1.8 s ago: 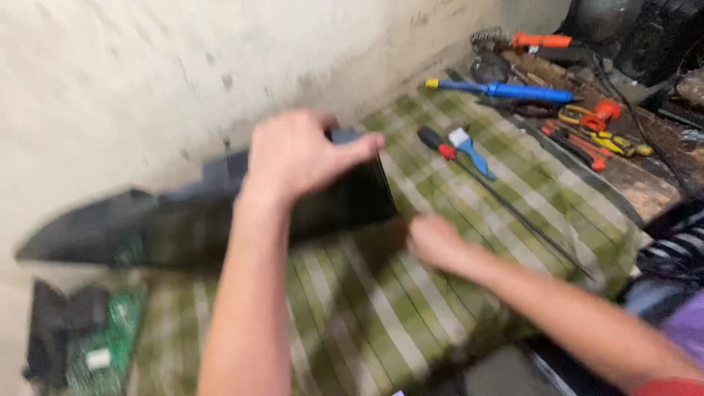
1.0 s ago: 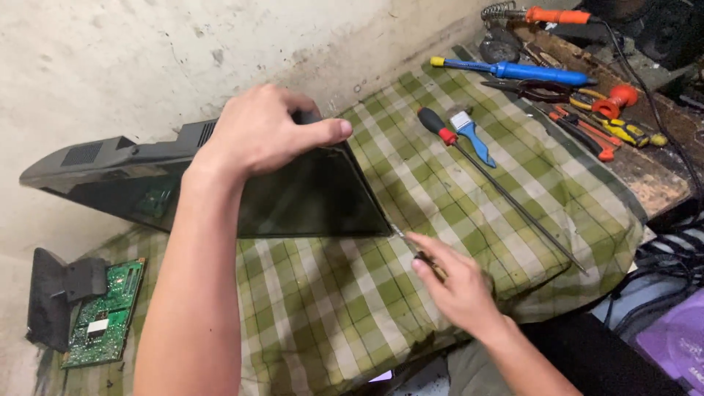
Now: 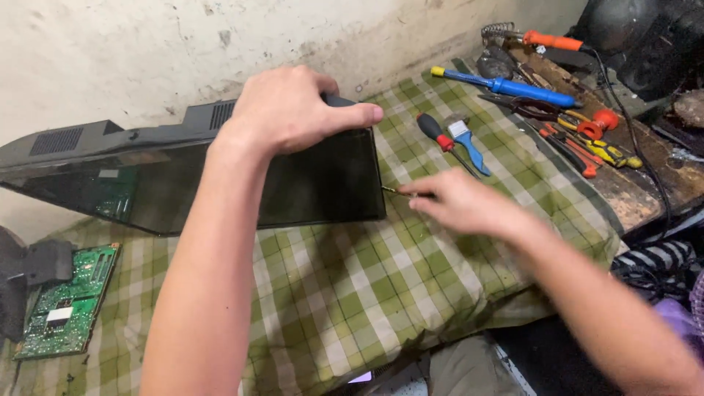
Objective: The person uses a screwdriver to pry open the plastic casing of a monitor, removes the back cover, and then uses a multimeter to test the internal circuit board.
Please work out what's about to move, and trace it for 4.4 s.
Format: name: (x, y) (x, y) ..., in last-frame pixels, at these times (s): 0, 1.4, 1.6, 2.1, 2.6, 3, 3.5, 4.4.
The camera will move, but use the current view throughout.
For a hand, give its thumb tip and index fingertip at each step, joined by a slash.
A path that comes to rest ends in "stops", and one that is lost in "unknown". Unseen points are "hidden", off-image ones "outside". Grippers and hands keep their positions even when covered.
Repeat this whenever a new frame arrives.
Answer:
flat-screen monitor: (198, 176) (195, 182) (191, 180) (200, 176) (213, 175) (202, 174) (196, 187) (188, 189)
black plastic back cover: (192, 121) (192, 132) (189, 131) (199, 125) (205, 120) (194, 122) (188, 138) (175, 115)
small yellow-handled screwdriver: (405, 192) (386, 198) (390, 195) (394, 198) (395, 203) (398, 201) (387, 196) (383, 195)
left hand: (383, 112)/(314, 126) (380, 120)/(306, 132) (382, 122)/(313, 138) (380, 116)/(335, 106) (381, 120)/(334, 92) (374, 139)/(334, 98) (377, 146)/(338, 103) (362, 148)/(328, 107)
right hand: (411, 205)/(399, 188) (385, 209)/(393, 207) (389, 210)/(394, 210) (395, 208)/(413, 208) (389, 213)/(421, 207) (403, 197)/(415, 201) (399, 195)/(404, 206) (370, 207)/(367, 193)

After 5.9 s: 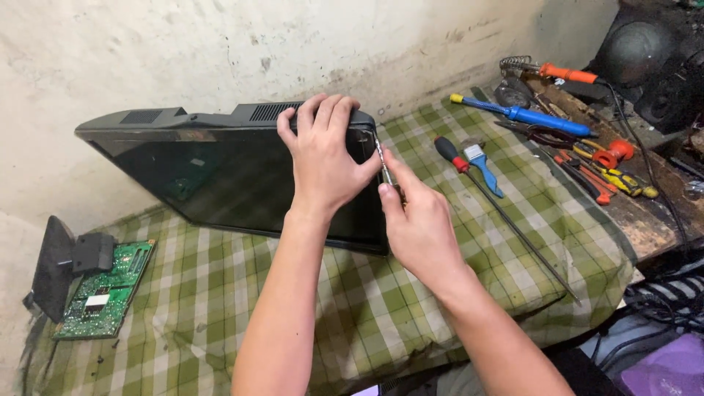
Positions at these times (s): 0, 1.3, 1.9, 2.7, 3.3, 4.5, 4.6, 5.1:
flat-screen monitor: (236, 176) (237, 186) (239, 190) (239, 191) (238, 190) (230, 198) (223, 215) (212, 283)
black plastic back cover: (236, 116) (224, 131) (216, 131) (221, 131) (215, 131) (216, 162) (209, 188) (207, 275)
small yellow-handled screwdriver: (387, 176) (405, 148) (385, 148) (386, 157) (378, 159) (450, 210) stops
left hand: (375, 150)/(358, 109) (377, 169)/(351, 117) (374, 168)/(348, 110) (369, 161)/(353, 141) (366, 173)/(352, 159) (350, 206)/(334, 211) (344, 234)/(328, 241) (263, 359)/(255, 374)
right hand: (385, 187)/(382, 148) (418, 150)/(394, 157) (387, 154)/(420, 166) (395, 160)/(414, 177) (390, 166)/(391, 177) (385, 240)/(370, 222) (382, 245)/(368, 224) (309, 261)/(325, 276)

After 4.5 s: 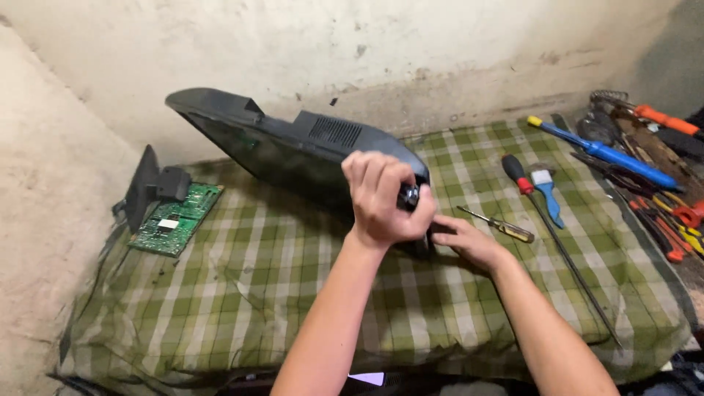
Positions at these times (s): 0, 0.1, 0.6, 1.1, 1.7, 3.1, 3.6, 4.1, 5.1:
flat-screen monitor: (303, 165) (294, 178) (273, 233) (337, 253) (361, 261) (361, 284) (361, 265) stops
black plastic back cover: (308, 128) (298, 149) (286, 217) (347, 245) (357, 261) (325, 185) (388, 139) (439, 101) (391, 108)
left hand: (422, 187)/(407, 188) (411, 210)/(396, 212) (325, 291)/(314, 302) (313, 365)/(310, 358) (275, 373)/(270, 355) (291, 364)/(273, 362) (289, 370)/(274, 366) (248, 312)/(246, 309) (251, 309)/(260, 310)
right hand: (432, 237)/(420, 218) (429, 240)/(418, 219) (358, 237)/(367, 256) (448, 279)/(435, 301) (427, 304)/(452, 302) (286, 206)/(265, 202) unknown

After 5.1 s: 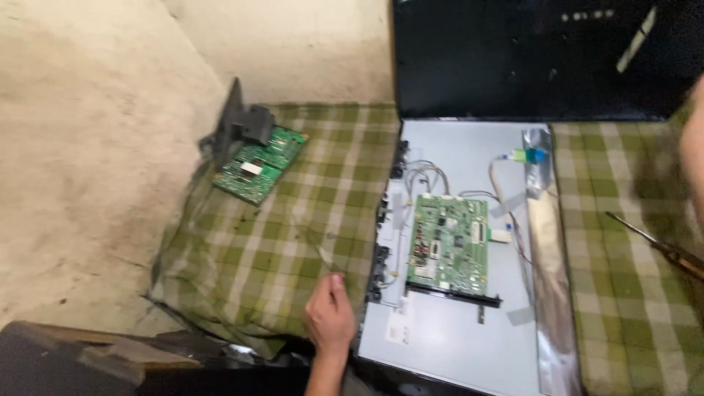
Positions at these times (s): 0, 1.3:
flat-screen monitor: (468, 253) (479, 280)
left hand: (336, 279)/(343, 280) outside

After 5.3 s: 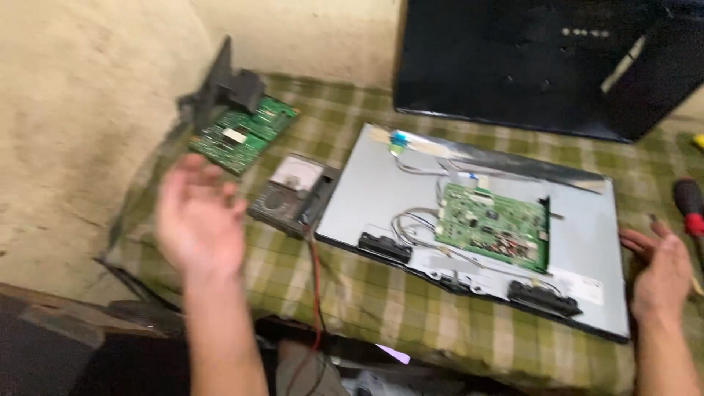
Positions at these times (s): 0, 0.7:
left hand: (184, 185)/(209, 171) (202, 152)/(207, 161)

